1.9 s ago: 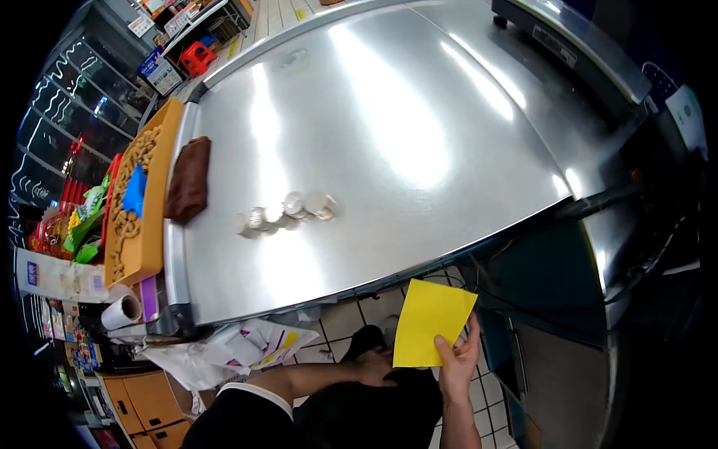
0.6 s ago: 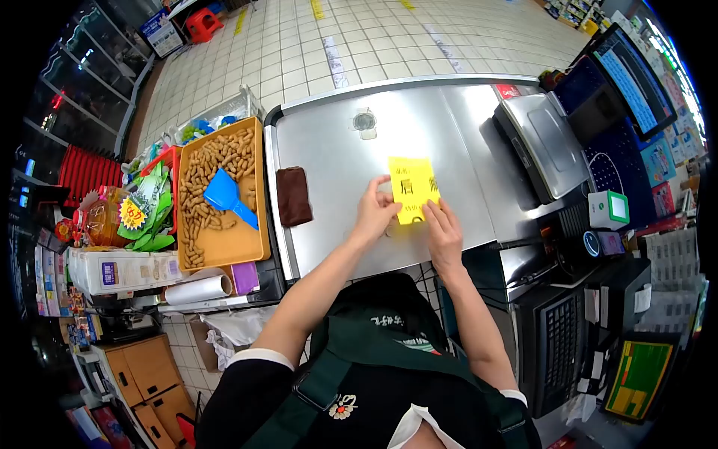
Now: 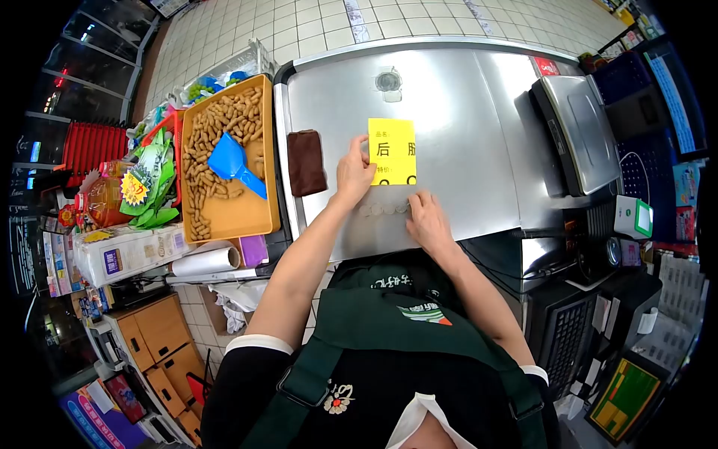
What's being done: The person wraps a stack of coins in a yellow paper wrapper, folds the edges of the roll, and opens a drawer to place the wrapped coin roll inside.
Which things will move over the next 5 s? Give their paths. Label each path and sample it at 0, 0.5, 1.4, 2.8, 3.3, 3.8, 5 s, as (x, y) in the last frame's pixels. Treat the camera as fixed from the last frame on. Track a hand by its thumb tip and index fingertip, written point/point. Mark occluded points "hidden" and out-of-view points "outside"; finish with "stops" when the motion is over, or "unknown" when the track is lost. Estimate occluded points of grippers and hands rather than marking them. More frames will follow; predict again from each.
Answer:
stack of silver coins: (411, 205) (432, 188) (385, 178) (384, 180) (381, 180) (382, 178) (375, 179)
stack of silver coins: (399, 207) (399, 207) (399, 207) (406, 175) (387, 178) (389, 177) (382, 178)
left hand: (372, 165)/(364, 138) (374, 171)/(378, 166) (384, 183)/(385, 169) (385, 188)/(384, 174) (386, 183)/(387, 168) (391, 183)/(389, 170) (381, 186)/(382, 172)
right hand: (413, 217)/(412, 202) (434, 194)/(433, 186) (394, 171)/(406, 153) (407, 179)/(406, 169) (392, 181)/(400, 160) (410, 189)/(403, 173) (401, 190)/(391, 178)

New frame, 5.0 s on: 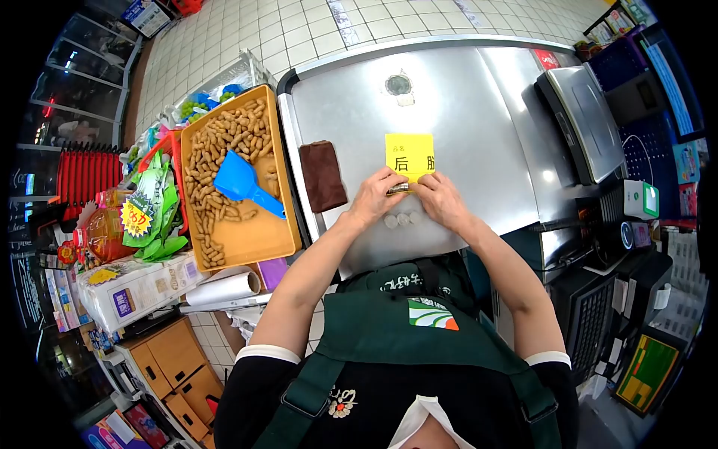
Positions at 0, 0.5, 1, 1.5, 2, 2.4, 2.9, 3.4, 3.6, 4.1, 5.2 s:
stack of silver coins: (414, 218) (414, 218) (423, 175) (417, 187) (417, 187) (415, 186) (414, 187) (413, 188) (413, 187) hidden hidden
stack of silver coins: (403, 219) (403, 219) (403, 219) (403, 219) (403, 219) (401, 219) (431, 214) (427, 179) (423, 185) hidden hidden
stack of silver coins: (390, 221) (390, 221) (390, 221) (390, 221) (390, 221) (390, 221) (390, 221) (390, 221) (390, 221) (390, 221) (454, 199)
left hand: (404, 194)/(404, 179) (404, 194)/(404, 179) (404, 195)/(405, 180) (407, 196)/(409, 179) (413, 194)/(414, 179) (414, 194)/(413, 180) (413, 195)/(413, 180) (411, 194)/(413, 179) (411, 194)/(414, 178) (402, 195)/(428, 182) (402, 195)/(425, 184)
right hand: (424, 197)/(413, 185) (417, 225)/(416, 213) (423, 175)/(421, 166) (425, 177)/(421, 170) (431, 181)/(429, 160) (408, 227)/(403, 205) (430, 230)/(430, 222) (424, 180)/(427, 167) (426, 183)/(423, 175) (438, 176)/(433, 160) (454, 205)/(455, 199)

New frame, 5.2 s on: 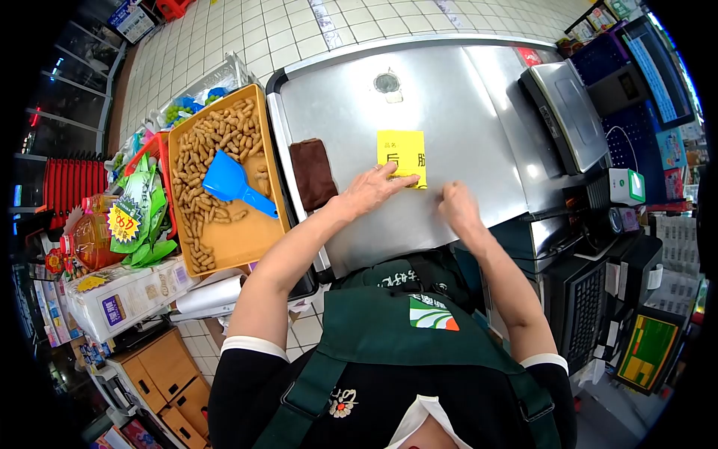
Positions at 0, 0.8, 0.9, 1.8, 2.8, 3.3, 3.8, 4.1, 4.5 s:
yellow paper wrapper: (402, 159) (402, 159) (402, 159) (404, 177) stops
stack of silver coins: (445, 192) (422, 181) (421, 184) (429, 202) stops
left hand: (393, 190)/(416, 178) (395, 192)/(414, 175) (394, 193)/(412, 176) (392, 208)/(392, 190) (388, 210)/(389, 196) (391, 209)/(391, 195) (391, 209)/(392, 195) stops
right hand: (445, 198)/(446, 193) (424, 191)/(415, 172) (423, 194)/(414, 173) (424, 209)/(422, 190) stops

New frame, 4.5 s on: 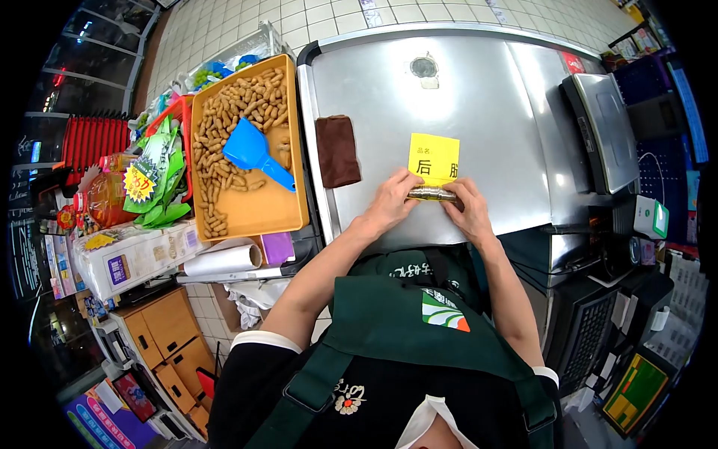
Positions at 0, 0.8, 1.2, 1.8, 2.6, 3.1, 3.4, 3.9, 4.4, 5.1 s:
left hand: (417, 199)/(421, 182) (430, 202)/(435, 185) (418, 202)/(423, 177) (417, 201)/(421, 181) (417, 200)/(419, 185) (419, 200)/(423, 183) (423, 201)/(427, 185) (424, 196)/(431, 181) (426, 189)/(430, 180) (429, 185)/(429, 179)

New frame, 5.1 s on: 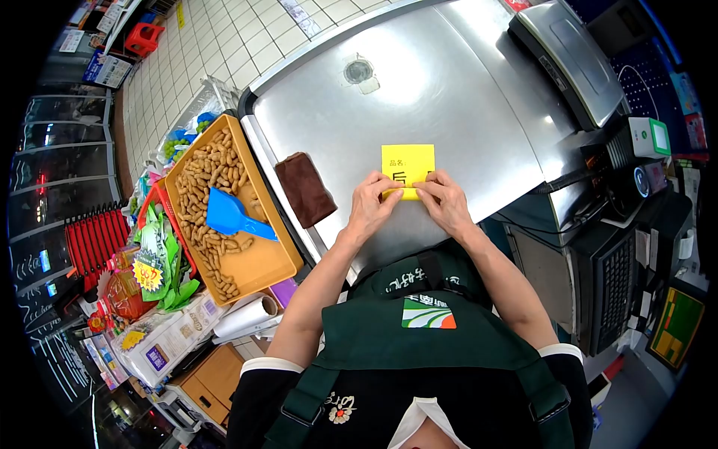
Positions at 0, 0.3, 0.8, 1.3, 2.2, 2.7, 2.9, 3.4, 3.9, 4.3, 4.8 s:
left hand: (400, 193)/(399, 185) (399, 190)/(398, 184) (399, 186)/(398, 179) (402, 193)/(401, 177) (408, 191)/(409, 178) (414, 189)/(417, 176) stops
right hand: (421, 192)/(418, 186) (423, 187)/(419, 180) (414, 198)/(417, 184) (415, 191)/(416, 178) (415, 188)/(416, 178) (416, 184)/(417, 176) (422, 182)/(424, 175) (443, 168)/(420, 155) stops

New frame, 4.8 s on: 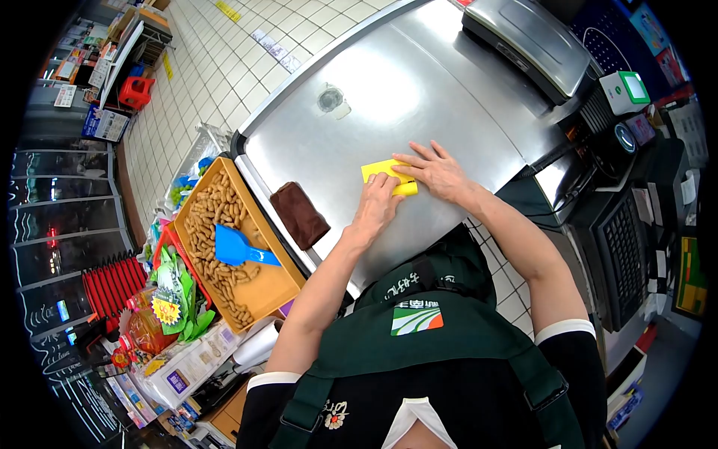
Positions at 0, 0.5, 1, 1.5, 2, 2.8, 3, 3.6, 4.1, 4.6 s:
yellow paper wrapper: (389, 178) (388, 179) (386, 180) (389, 180) (389, 180) (388, 178) (388, 176) (385, 173) (384, 163) (384, 154)
left hand: (400, 199)/(398, 183) (397, 192)/(397, 179) (396, 194)/(394, 179) (402, 200)/(400, 186) (402, 201)/(398, 187) (400, 193)/(397, 181) (399, 187)/(395, 177) (422, 215)/(395, 175) (420, 180)/(387, 138) (406, 163)/(386, 120)
right hand: (422, 174)/(396, 168) (423, 176)/(395, 169) (422, 175)/(394, 167) (425, 175)/(396, 165) (427, 175)/(397, 165) (426, 175)/(398, 165) (422, 179)/(404, 162) (407, 182)/(407, 172) (404, 166)/(399, 154) (401, 152)/(396, 144)

